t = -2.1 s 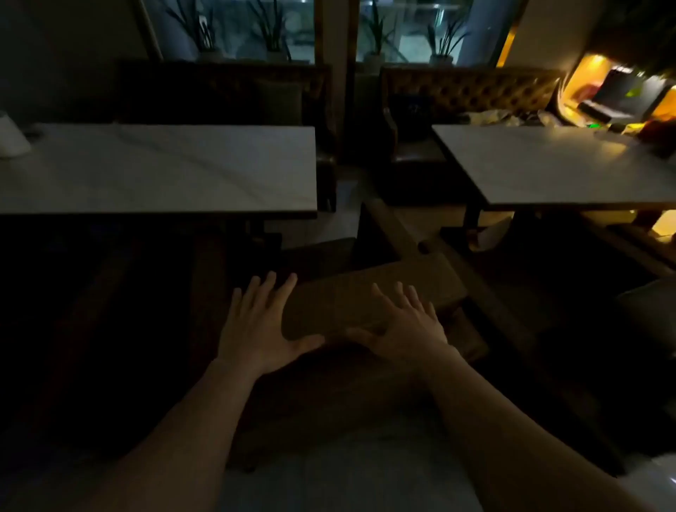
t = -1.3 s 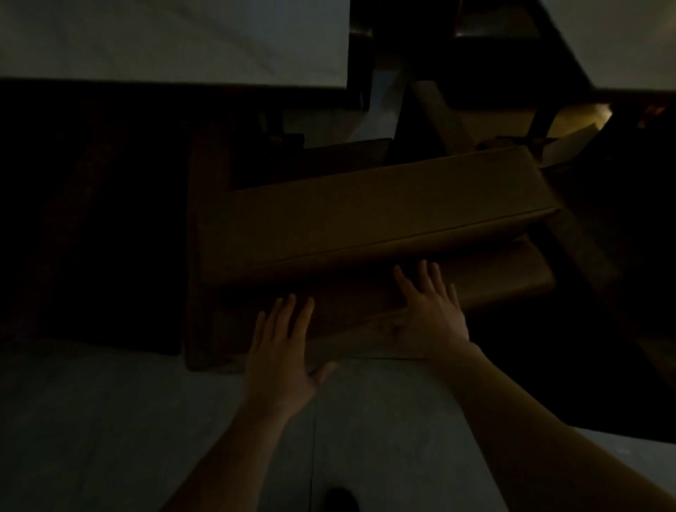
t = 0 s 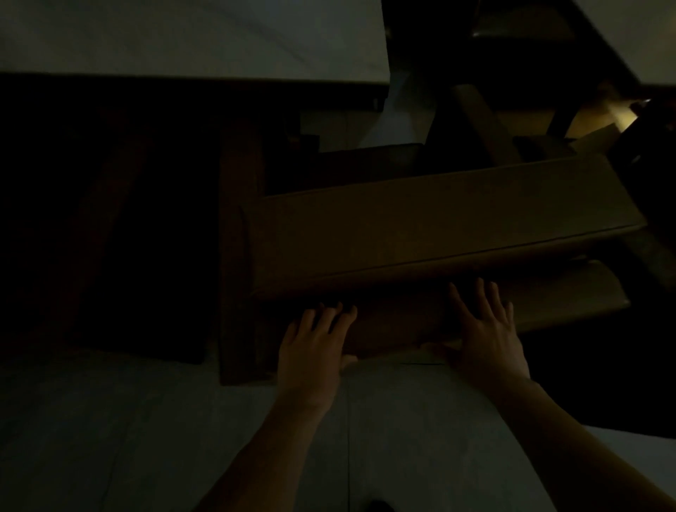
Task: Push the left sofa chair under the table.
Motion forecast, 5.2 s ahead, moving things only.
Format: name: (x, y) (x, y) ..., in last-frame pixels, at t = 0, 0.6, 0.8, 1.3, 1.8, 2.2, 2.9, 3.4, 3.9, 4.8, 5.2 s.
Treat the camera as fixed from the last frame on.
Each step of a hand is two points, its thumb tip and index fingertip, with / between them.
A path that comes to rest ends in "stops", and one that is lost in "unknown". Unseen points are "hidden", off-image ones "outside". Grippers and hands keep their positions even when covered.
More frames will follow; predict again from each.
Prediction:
brown leather sofa chair: (433, 232) (402, 241) (400, 241) (391, 238) (372, 227) stops
brown leather sofa chair: (655, 259) (655, 259) (655, 259) (655, 259) (655, 259) (655, 259) (655, 259) (655, 259) (655, 259) outside outside
left hand: (357, 353)/(350, 305) (293, 366)/(289, 318) (279, 372)/(276, 326) (283, 379)/(274, 327) (344, 446)/(312, 328) outside outside outside outside outside outside
right hand: (426, 338)/(456, 279) (358, 367)/(398, 304) (348, 373)/(389, 309) (362, 375)/(394, 309) (439, 473)/(492, 371) outside unknown

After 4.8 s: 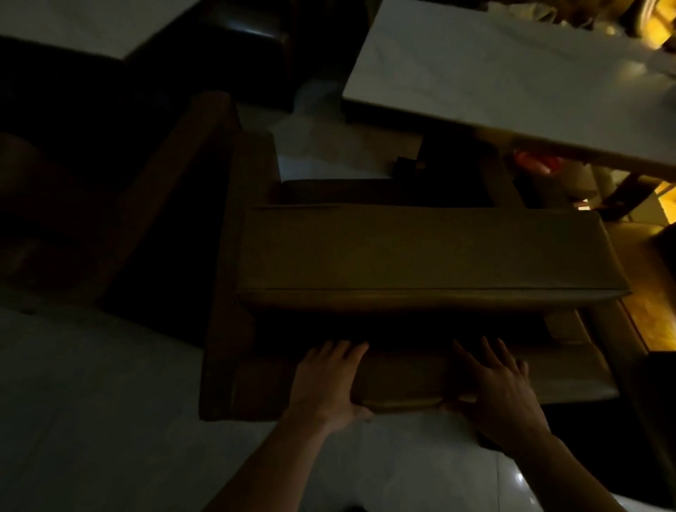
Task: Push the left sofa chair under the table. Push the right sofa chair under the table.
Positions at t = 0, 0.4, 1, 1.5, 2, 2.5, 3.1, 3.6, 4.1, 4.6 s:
brown leather sofa chair: (428, 259) (420, 256) (405, 237) (380, 236) (351, 228) stops
left hand: (374, 411)/(367, 335) (331, 400)/(331, 328) (289, 354)/(295, 291) (293, 358)/(293, 290) (357, 393)/(342, 297) (531, 511)/(512, 343) outside outside outside outside
right hand: (437, 400)/(456, 331) (397, 394)/(424, 329) (348, 352)/(377, 298) (350, 355)/(379, 298) (410, 394)/(444, 320) outside outside outside outside outside

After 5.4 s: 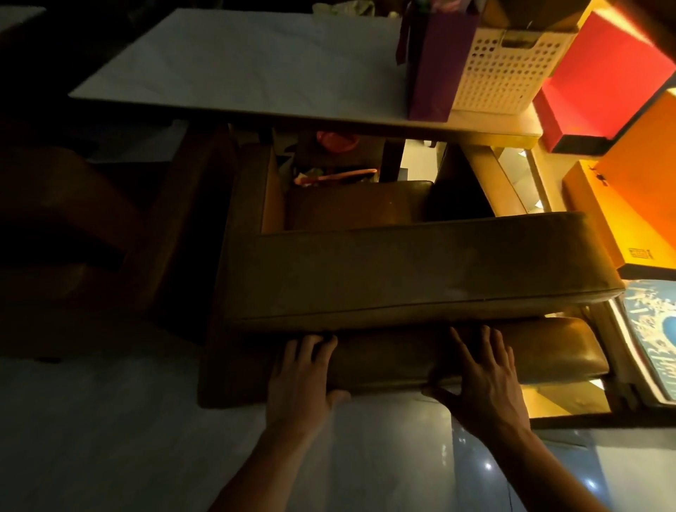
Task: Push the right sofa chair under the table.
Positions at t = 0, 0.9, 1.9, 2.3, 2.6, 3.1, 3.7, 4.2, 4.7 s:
brown leather sofa chair: (417, 274) (390, 298) (363, 253) (370, 247) (369, 242) (365, 242) (375, 248) stops
left hand: (351, 387)/(333, 332) (284, 403)/(283, 346) (265, 332)/(266, 282) (274, 329)/(275, 279) (271, 330)/(270, 281) (274, 332)/(268, 280) (255, 353)/(241, 295) outside outside
right hand: (420, 391)/(453, 326) (352, 416)/(402, 353) (327, 345)/(371, 296) (337, 342)/(381, 293) (335, 343)/(379, 295) (336, 344)/(378, 294) (304, 351)/(346, 305) (70, 365)/(141, 301) outside

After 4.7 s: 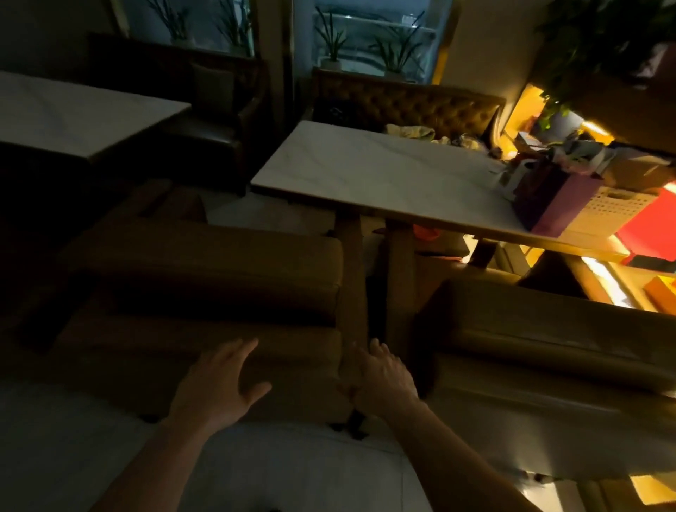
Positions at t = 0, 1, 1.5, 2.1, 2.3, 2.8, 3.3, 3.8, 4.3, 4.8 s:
brown leather sofa chair: (211, 266) (226, 277) (213, 283) (233, 251) (233, 249) (222, 253) (231, 254) (242, 258) (283, 286) (283, 286)
left hand: (272, 382)/(256, 332) (171, 350)/(179, 315) (133, 354)/(136, 307) (145, 331)/(160, 295) (147, 329)/(162, 294) (143, 330)/(156, 295) (141, 332)/(156, 297) (133, 331)/(147, 297) outside outside
right hand: (337, 389)/(352, 340) (248, 358)/(277, 319) (209, 375)/(245, 333) (217, 343)/(253, 307) (219, 341)/(254, 307) (212, 347)/(248, 313) (210, 350)/(247, 314) (203, 348)/(242, 316) (41, 334)/(93, 298) outside

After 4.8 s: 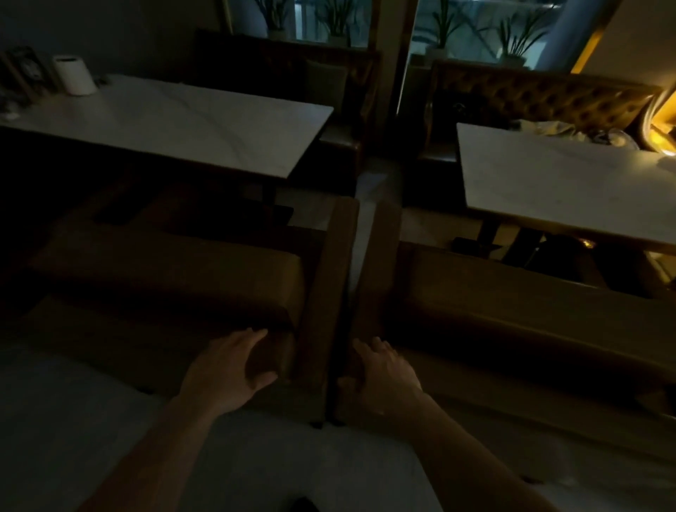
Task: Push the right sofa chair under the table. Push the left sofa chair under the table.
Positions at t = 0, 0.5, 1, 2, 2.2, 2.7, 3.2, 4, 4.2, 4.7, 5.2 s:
brown leather sofa chair: (174, 274) (174, 274) (174, 274) (201, 261) (208, 259) (218, 250) (229, 254) (250, 262) (253, 267) (268, 285) (291, 286)
left hand: (277, 370)/(264, 325) (108, 333)/(109, 296) (75, 334)/(91, 293) (71, 303)/(89, 275) (70, 303)/(88, 274) (76, 306)/(86, 272) (93, 304)/(103, 274) (99, 302)/(107, 271) (99, 301)/(107, 271) (98, 303)/(109, 272) (91, 296)/(98, 262)
right hand: (340, 378)/(356, 338) (190, 336)/(219, 309) (156, 351)/(192, 308) (154, 327)/(179, 296) (155, 326)/(180, 295) (166, 338)/(187, 300) (178, 326)/(204, 301) (182, 330)/(209, 304) (179, 330)/(207, 305) (177, 324)/(202, 297) (160, 310)/(197, 277)

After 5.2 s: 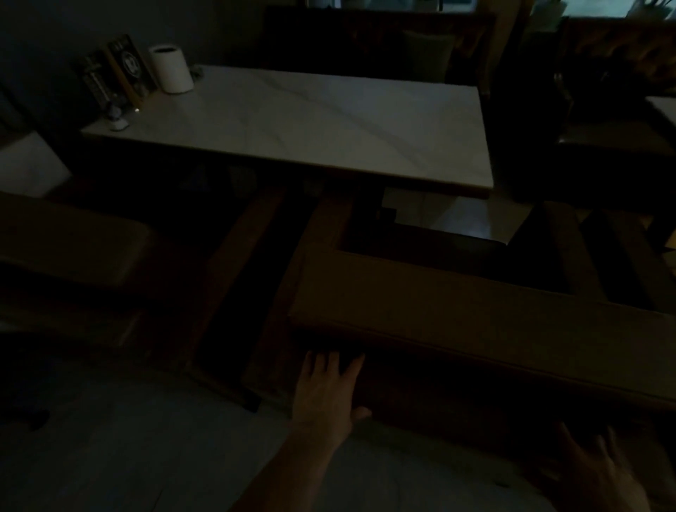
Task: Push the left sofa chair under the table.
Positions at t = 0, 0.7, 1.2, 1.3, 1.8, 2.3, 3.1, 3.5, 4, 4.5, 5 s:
left hand: (372, 406)/(362, 348) (272, 393)/(269, 351) (25, 351)/(28, 319) outside outside outside/(15, 275) outside outside/(3, 264) outside/(170, 397) (339, 455)/(345, 384) (366, 414)/(360, 351)
right hand: (516, 443)/(565, 386) (376, 422)/(413, 371) (112, 377)/(151, 338) (67, 366)/(105, 331) (10, 324)/(43, 282) (44, 320)/(76, 292) (7, 350)/(51, 311) (33, 363)/(92, 315) outside/(312, 510) outside/(504, 477) (453, 442)/(492, 388)

